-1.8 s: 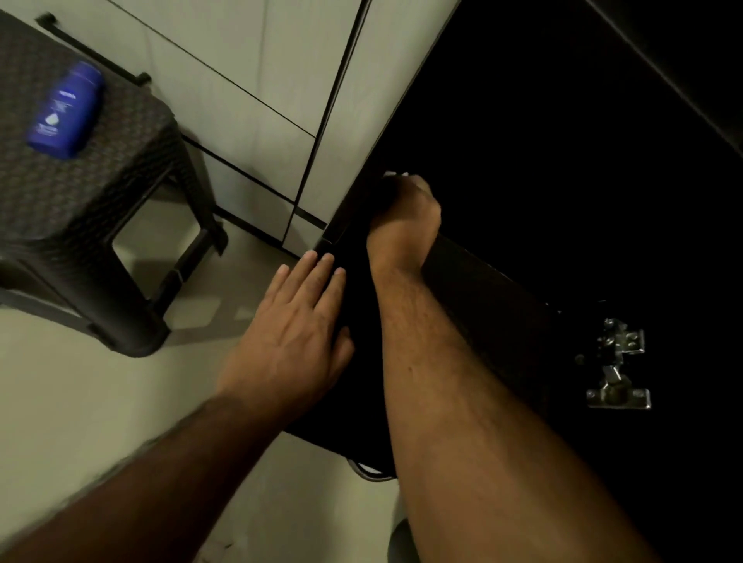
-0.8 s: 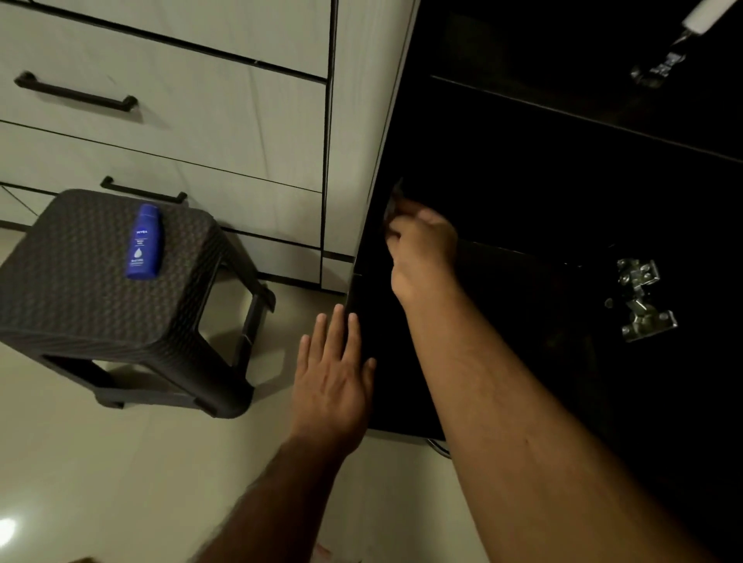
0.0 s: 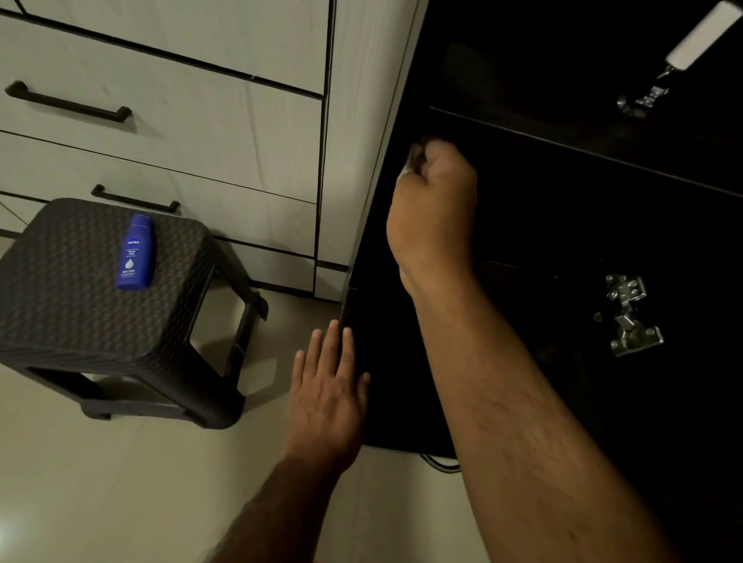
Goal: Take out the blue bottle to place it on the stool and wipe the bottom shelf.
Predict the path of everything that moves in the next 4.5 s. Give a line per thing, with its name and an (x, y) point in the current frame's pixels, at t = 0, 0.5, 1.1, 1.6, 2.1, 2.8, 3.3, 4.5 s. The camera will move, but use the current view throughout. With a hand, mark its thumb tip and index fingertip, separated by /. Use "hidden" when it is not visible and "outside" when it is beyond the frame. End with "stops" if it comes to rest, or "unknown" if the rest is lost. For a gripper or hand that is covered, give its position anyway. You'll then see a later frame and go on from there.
white tissue paper: (412, 160) (392, 224) (376, 272) (511, 294) (515, 283) (593, 270) (647, 245) (575, 331)
left hand: (365, 372)/(344, 322) (364, 371)/(344, 323) (366, 371)/(344, 324) (405, 368)/(410, 313) (450, 355)/(440, 318) (449, 356)/(445, 319) (450, 357)/(446, 322) (447, 378)/(438, 328)
right hand: (408, 165)/(394, 150) (396, 204)/(400, 186) (383, 271)/(379, 266) (523, 301)/(527, 287) (530, 305)/(515, 298) (624, 261)/(623, 255) (689, 250)/(678, 246) (617, 332)/(587, 320)

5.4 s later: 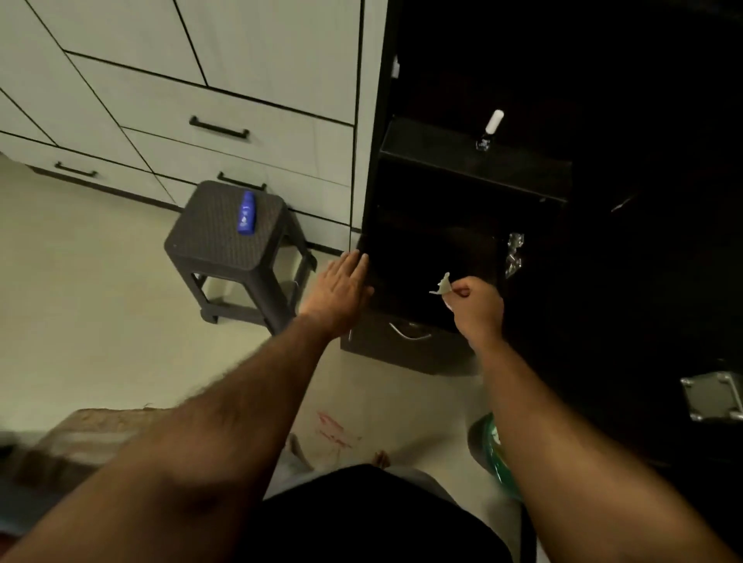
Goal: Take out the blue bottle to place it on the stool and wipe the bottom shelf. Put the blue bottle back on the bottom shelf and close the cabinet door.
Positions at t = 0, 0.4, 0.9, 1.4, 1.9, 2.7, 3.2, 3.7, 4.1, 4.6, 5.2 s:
blue lotion bottle: (246, 214) (246, 214) (246, 214) (246, 214) (246, 214) (246, 214) (246, 214) (246, 214) (246, 212) (223, 180) (140, 85)
white tissue paper: (443, 287) (422, 267) (343, 244) (255, 232) (187, 215) (207, 227) (211, 233) stops
left hand: (370, 284)/(362, 248) (351, 280)/(336, 233) (258, 261)/(239, 211) (167, 249)/(149, 197) (121, 225)/(94, 183) (162, 219)/(152, 200) (184, 227)/(182, 214) (205, 211)/(209, 207) (240, 215)/(241, 213) (219, 184)/(219, 179) (132, 93)/(130, 86)
right hand: (443, 292)/(447, 291) (421, 258)/(421, 260) (346, 227)/(340, 231) (248, 230)/(247, 214) (178, 214)/(181, 201) (205, 218)/(208, 219) (209, 230)/(210, 227) (251, 209)/(255, 206) (247, 218)/(252, 217) (228, 189)/(234, 184) (156, 104)/(168, 85)

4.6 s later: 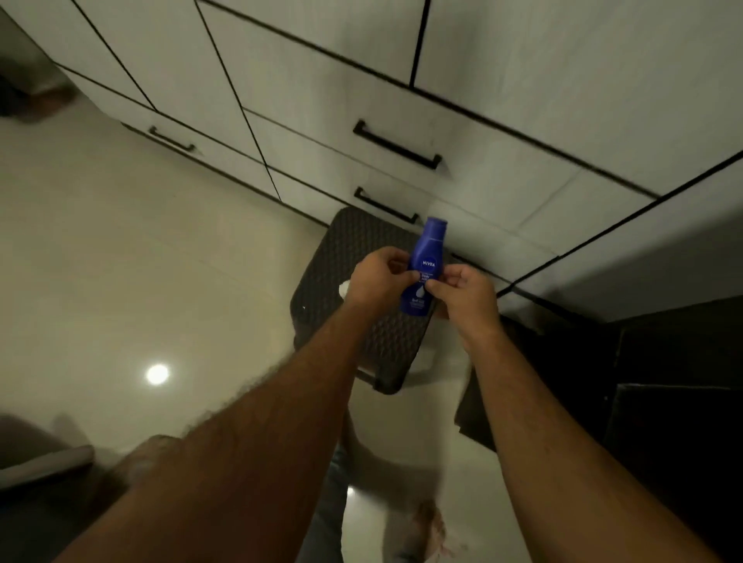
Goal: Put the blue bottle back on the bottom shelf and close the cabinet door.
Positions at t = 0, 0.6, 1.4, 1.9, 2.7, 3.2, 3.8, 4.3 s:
blue lotion bottle: (424, 268) outside outside outside outside outside outside outside
left hand: (417, 274)/(411, 258) outside/(695, 419) outside outside outside outside outside outside
right hand: (428, 283)/(434, 271) (733, 467)/(730, 344) outside outside outside outside outside outside

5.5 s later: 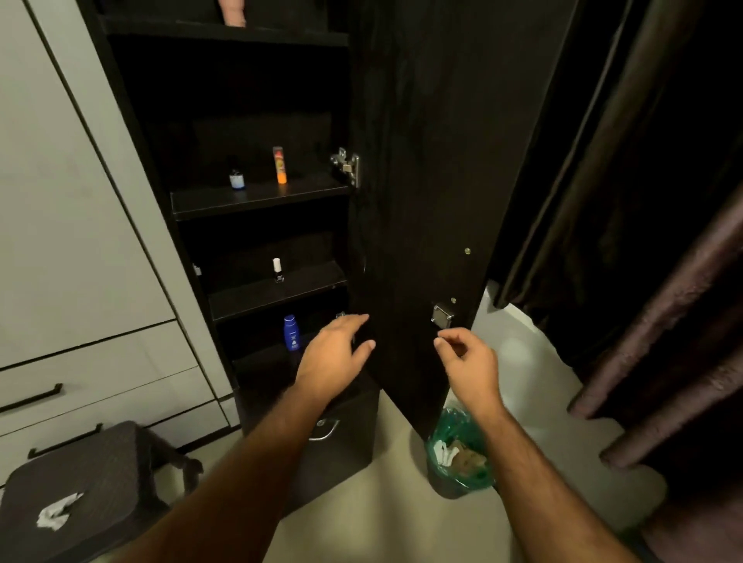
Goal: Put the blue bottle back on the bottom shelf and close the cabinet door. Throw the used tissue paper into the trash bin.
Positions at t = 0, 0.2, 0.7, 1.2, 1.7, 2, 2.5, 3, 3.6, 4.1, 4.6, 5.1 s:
dark mirrored cabinet door: (441, 186) (441, 186) (441, 186) (453, 142) (401, 143) (341, 159) (281, 146) (273, 128) (277, 118) (282, 122) (288, 121) (209, 372)
left hand: (372, 339)/(366, 310) (412, 309)/(405, 281) (454, 259)/(444, 228) (483, 252)/(449, 215) (406, 264)/(378, 229) (333, 267)/(308, 230) (224, 238)/(207, 219) (169, 208)/(153, 199) (154, 190)/(136, 192) (154, 183)/(133, 180) (148, 196)/(142, 197) (139, 318)/(136, 321)
right hand: (439, 341)/(437, 336) (483, 324)/(478, 330) (478, 252)/(467, 247) (468, 259)/(457, 259) (406, 279)/(393, 274) (352, 282)/(340, 275) (255, 275)/(258, 286) (200, 252)/(208, 261) (184, 236)/(198, 248) (181, 229)/(193, 238) (183, 233)/(195, 241) (187, 336)/(194, 343)

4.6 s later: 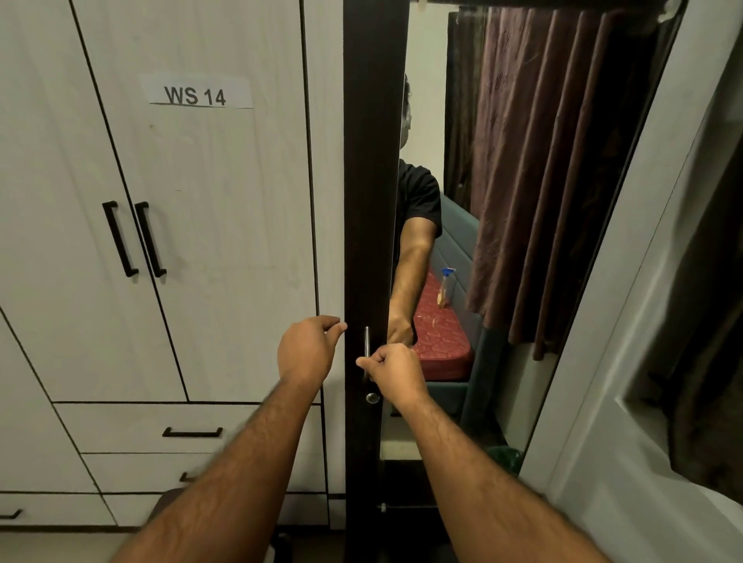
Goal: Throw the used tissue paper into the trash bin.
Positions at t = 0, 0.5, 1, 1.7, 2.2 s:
white tissue paper: (175, 558) (175, 558) (175, 558) (175, 558) outside
dark mirrored cabinet door: (488, 250) (333, 492) stops
left hand: (342, 319)/(337, 315) (295, 439)/(291, 435) outside outside/(150, 555) (179, 562)/(182, 560)
right hand: (359, 359)/(367, 370) (328, 470)/(332, 482) outside outside/(198, 554) (198, 552)/(212, 532)

